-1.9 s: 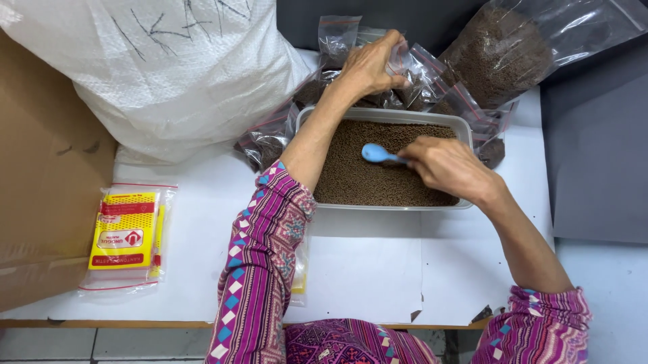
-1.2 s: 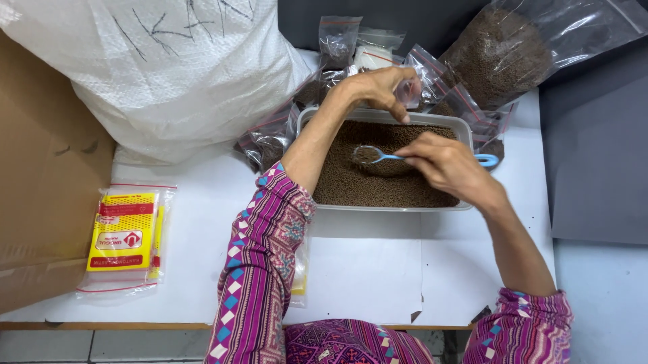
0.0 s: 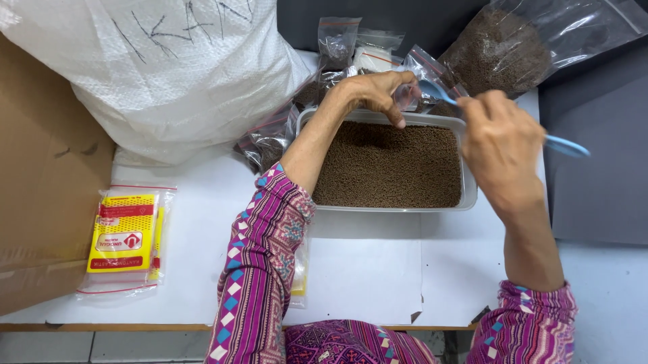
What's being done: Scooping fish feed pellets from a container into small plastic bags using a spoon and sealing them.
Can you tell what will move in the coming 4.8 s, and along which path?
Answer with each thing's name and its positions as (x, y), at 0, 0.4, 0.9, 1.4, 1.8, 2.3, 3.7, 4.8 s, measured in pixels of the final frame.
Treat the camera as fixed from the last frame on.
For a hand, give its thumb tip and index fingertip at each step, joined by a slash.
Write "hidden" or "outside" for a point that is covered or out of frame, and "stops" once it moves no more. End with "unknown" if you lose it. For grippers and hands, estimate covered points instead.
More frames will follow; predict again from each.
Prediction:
light blue plastic spoon: (486, 114) (432, 160) (432, 166) (474, 145) (484, 112) (483, 113) (425, 165) (472, 113)
right hand: (472, 109)/(462, 102) (424, 166)/(418, 163) (418, 167)/(411, 163) (458, 145)/(454, 138) (468, 110)/(464, 104) (463, 106)/(457, 107) (414, 168)/(406, 162) (459, 111)/(452, 106)

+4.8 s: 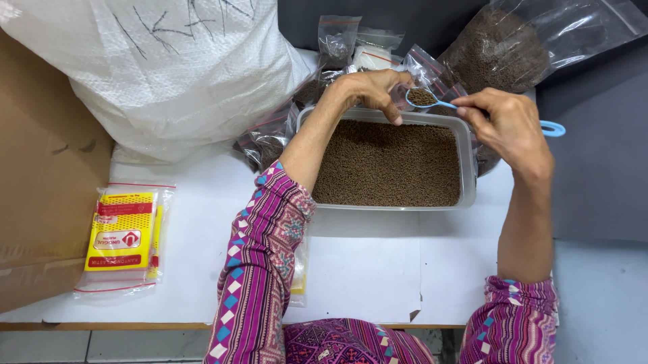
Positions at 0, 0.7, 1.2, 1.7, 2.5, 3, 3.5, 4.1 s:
light blue plastic spoon: (474, 111) (479, 111) (413, 144) (405, 164) (444, 151) (480, 113) (452, 107) (432, 139)
right hand: (461, 110)/(454, 104) (459, 104)/(454, 105) (394, 148)/(385, 142) (385, 169)/(379, 165) (433, 153)/(425, 145) (468, 112)/(463, 105) (429, 105)/(426, 98) (411, 139)/(410, 136)

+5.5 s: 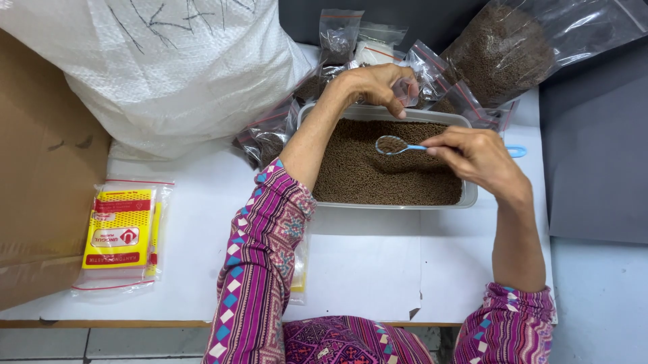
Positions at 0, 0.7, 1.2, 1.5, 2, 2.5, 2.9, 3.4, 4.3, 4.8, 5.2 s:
light blue plastic spoon: (441, 149) (488, 112) (468, 104) (453, 105) (486, 115) (393, 142) (397, 152) (423, 150) (463, 103) (474, 102) (423, 137)
left hand: (402, 120)/(413, 98) (399, 120)/(413, 98) (402, 119)/(414, 92) (401, 120)/(413, 95) (400, 116)/(410, 98) (400, 116)/(412, 97) (400, 116)/(411, 97) (401, 116)/(412, 96) (401, 117)/(413, 89) (404, 114)/(417, 85) (399, 115)/(411, 98)
right hand: (433, 150)/(424, 144) (475, 109)/(470, 101) (453, 101)/(447, 98) (429, 103)/(426, 99) (465, 106)/(468, 111) (373, 145)/(361, 145) (378, 157)/(373, 153) (411, 151)/(404, 146) (449, 100)/(443, 96) (454, 96)/(452, 95) (400, 138)/(398, 134)

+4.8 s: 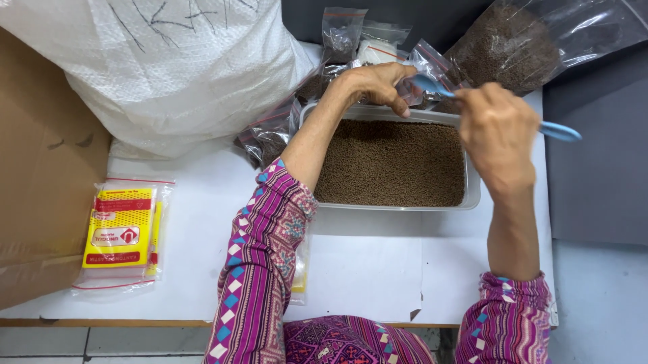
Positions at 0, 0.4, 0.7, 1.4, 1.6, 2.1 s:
light blue plastic spoon: (481, 104) (429, 139) (390, 154) (426, 152) (445, 147) (484, 116)
left hand: (409, 115)/(422, 85) (403, 116)/(416, 98) stops
right hand: (460, 98)/(459, 97) (406, 140)/(403, 136) (362, 161)/(352, 156) (413, 154)/(407, 148) (434, 148)/(428, 141) (472, 115)/(468, 107)

